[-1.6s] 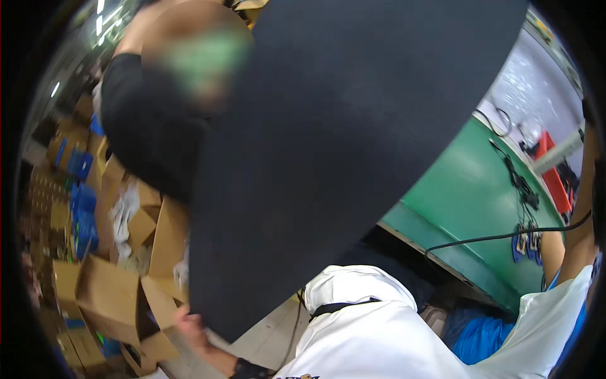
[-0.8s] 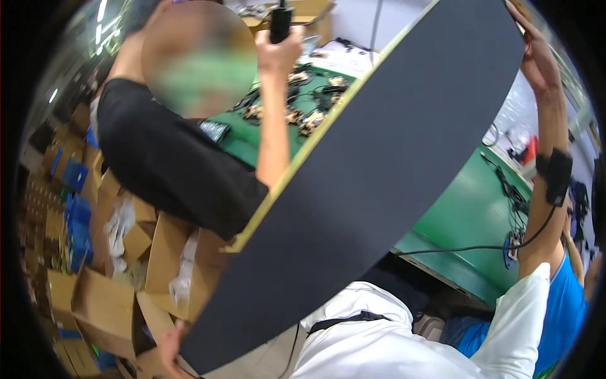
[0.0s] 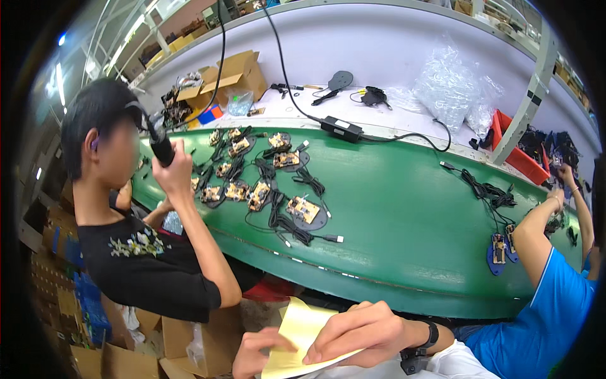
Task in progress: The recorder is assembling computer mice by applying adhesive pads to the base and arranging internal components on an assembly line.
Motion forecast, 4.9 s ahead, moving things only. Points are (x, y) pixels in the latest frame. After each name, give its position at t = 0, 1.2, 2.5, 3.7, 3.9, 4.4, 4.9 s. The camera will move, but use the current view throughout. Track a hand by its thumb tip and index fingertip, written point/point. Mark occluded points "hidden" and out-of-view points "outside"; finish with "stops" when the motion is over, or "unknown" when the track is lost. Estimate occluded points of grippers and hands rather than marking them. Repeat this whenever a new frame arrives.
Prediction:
black adhesive pad sheet with yellow backing: (301, 341) (315, 281) (338, 268) (346, 269) hidden hidden hidden
black mouse base with circuit board and cable: (289, 159) (282, 148) (380, 201) (431, 207) (418, 236) hidden hidden
small black adhesive pad: hidden hidden hidden (393, 235) (409, 208) hidden hidden
left hand: (290, 367)/(289, 342) (324, 270)/(313, 258) (340, 253)/(335, 250) (347, 256)/(341, 254) (368, 265)/(376, 253) (367, 267)/(373, 252) (369, 273)/(373, 261)
right hand: (326, 349)/(318, 348) (328, 201)/(326, 191) (378, 251)/(395, 232) (390, 250)/(402, 234) (382, 241)/(412, 212) (371, 242)/(384, 220) (379, 243)/(384, 232)

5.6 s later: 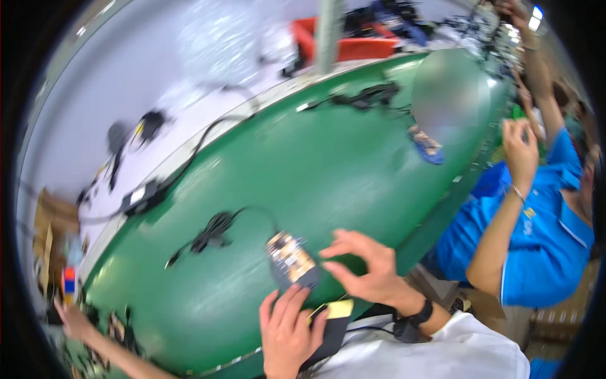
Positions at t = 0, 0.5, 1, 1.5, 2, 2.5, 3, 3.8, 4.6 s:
black adhesive pad sheet with yellow backing: (329, 330) (327, 333) (331, 329) (338, 321) (340, 318) (346, 314) (350, 313) (347, 317) (279, 364)
black mouse base with circuit board and cable: (292, 261) (291, 258) (293, 255) (296, 253) (299, 249) (304, 243) (308, 240) (316, 234) (394, 156)
small black adhesive pad: hidden hidden hidden (308, 260) (307, 257) (315, 249) (316, 242) hidden hidden
left hand: (322, 311)/(309, 315) (321, 312)/(305, 318) (323, 310)/(307, 314) (332, 306)/(316, 310) (333, 300)/(315, 306) (337, 295)/(317, 301) (342, 294)/(322, 298) (344, 306)/(325, 311) (276, 357)/(261, 361)
right hand: (328, 264)/(331, 236) (305, 275)/(306, 241) (309, 269)/(306, 241) (314, 255)/(308, 249) (315, 255)/(309, 247) (319, 250)/(314, 244) (321, 243)/(317, 195) (319, 254)/(307, 218) (292, 358)/(266, 343)

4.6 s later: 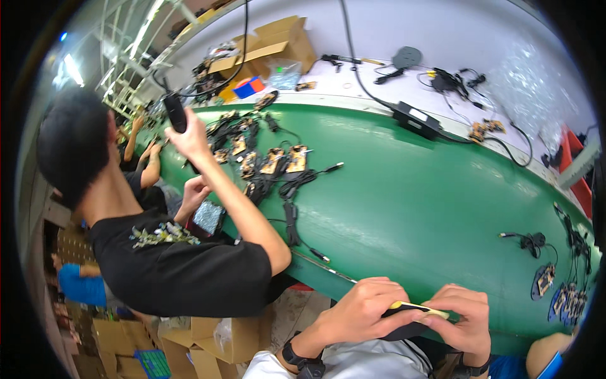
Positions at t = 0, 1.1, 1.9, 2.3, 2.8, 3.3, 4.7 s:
black adhesive pad sheet with yellow backing: (409, 320) (441, 321) (387, 316) (416, 301) (397, 304) (390, 287) (418, 298)
left hand: (415, 315)/(402, 306) (352, 345)/(348, 327) (327, 341)/(314, 331) (345, 314)/(337, 299) (375, 315)/(359, 277) (371, 291)/(363, 266) (408, 277)/(404, 285)

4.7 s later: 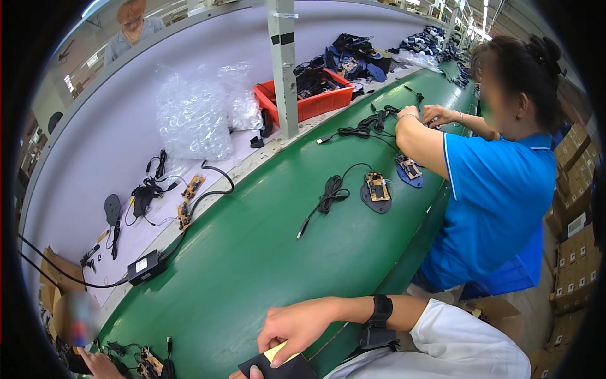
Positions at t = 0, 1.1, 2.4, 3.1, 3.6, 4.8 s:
black adhesive pad sheet with yellow backing: (279, 366) (270, 378) outside outside outside outside
left hand: (255, 366)/(267, 366) (250, 362)/(254, 357) (258, 369)/(255, 364) (253, 370)/(253, 365) (241, 370)/(255, 366) outside
right hand: (275, 365)/(276, 355) (268, 360)/(267, 354) (267, 367)/(264, 366) (267, 368)/(264, 367) (268, 368)/(262, 367) (278, 366)/(280, 362)

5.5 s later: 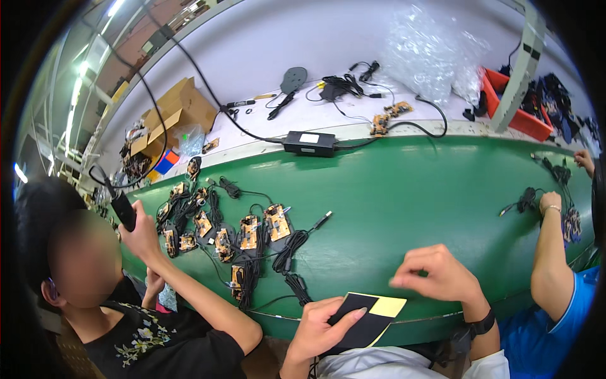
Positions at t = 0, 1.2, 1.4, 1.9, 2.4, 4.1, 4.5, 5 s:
black adhesive pad sheet with yellow backing: (365, 319) (316, 303) (331, 304) (378, 336) (374, 323) (375, 332) (410, 346) (405, 352)
black mouse base with circuit board and cable: (276, 224) (279, 227) (308, 228) (413, 227) (426, 267) (426, 267) (412, 283) (406, 287)
small black adhesive pad: hidden hidden hidden hidden hidden hidden (433, 256) (410, 296)
left hand: (362, 313)/(360, 303) (310, 291)/(299, 285) (322, 284)/(311, 282) (368, 328)/(367, 322) (362, 315)/(359, 310) (359, 310)/(353, 317) (402, 335)/(396, 328) (396, 342)/(384, 338)
right hand: (393, 285)/(395, 283) (280, 222)/(275, 197) (274, 211)/(267, 189) (409, 218)/(413, 195) (408, 315)/(411, 281) (436, 312)/(463, 260) (426, 296)/(442, 256) (413, 302)/(414, 294)

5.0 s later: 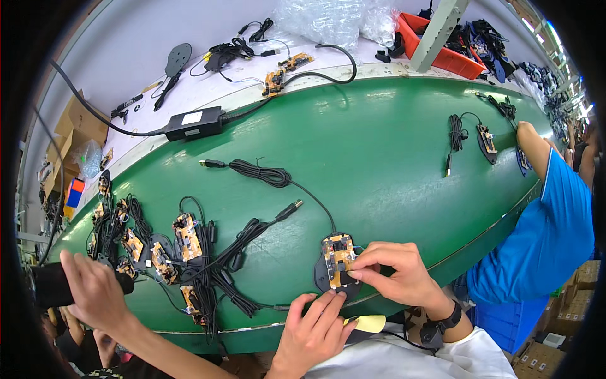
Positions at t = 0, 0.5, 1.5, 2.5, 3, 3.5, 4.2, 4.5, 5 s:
black adhesive pad sheet with yellow backing: (365, 328) (368, 320) (374, 321) (290, 345) (331, 355) (297, 350) (269, 344) (243, 333) (281, 337)
black mouse base with circuit board and cable: (338, 263) (343, 259) (352, 257) (426, 193) (455, 163) stops
black mouse base with circuit board and cable: (194, 303) (194, 303) (194, 303) (194, 303) (202, 312) (225, 302) (234, 301) (249, 302) (283, 297)
left hand: (350, 319)/(335, 319) (357, 317)/(337, 319) (362, 318)/(344, 317) (268, 350)/(259, 351) (323, 360)/(305, 361) (285, 353)/(272, 358) (238, 332)/(232, 334) (210, 317)/(208, 324) (254, 318)/(243, 328)
right hand: (354, 275)/(352, 266) (355, 273)/(354, 264) (360, 263)/(362, 224) (408, 196)/(408, 170) (321, 244)/(305, 233) (372, 208)/(359, 200) (284, 308)/(282, 298) (297, 306)/(306, 291) (325, 293)/(317, 280)

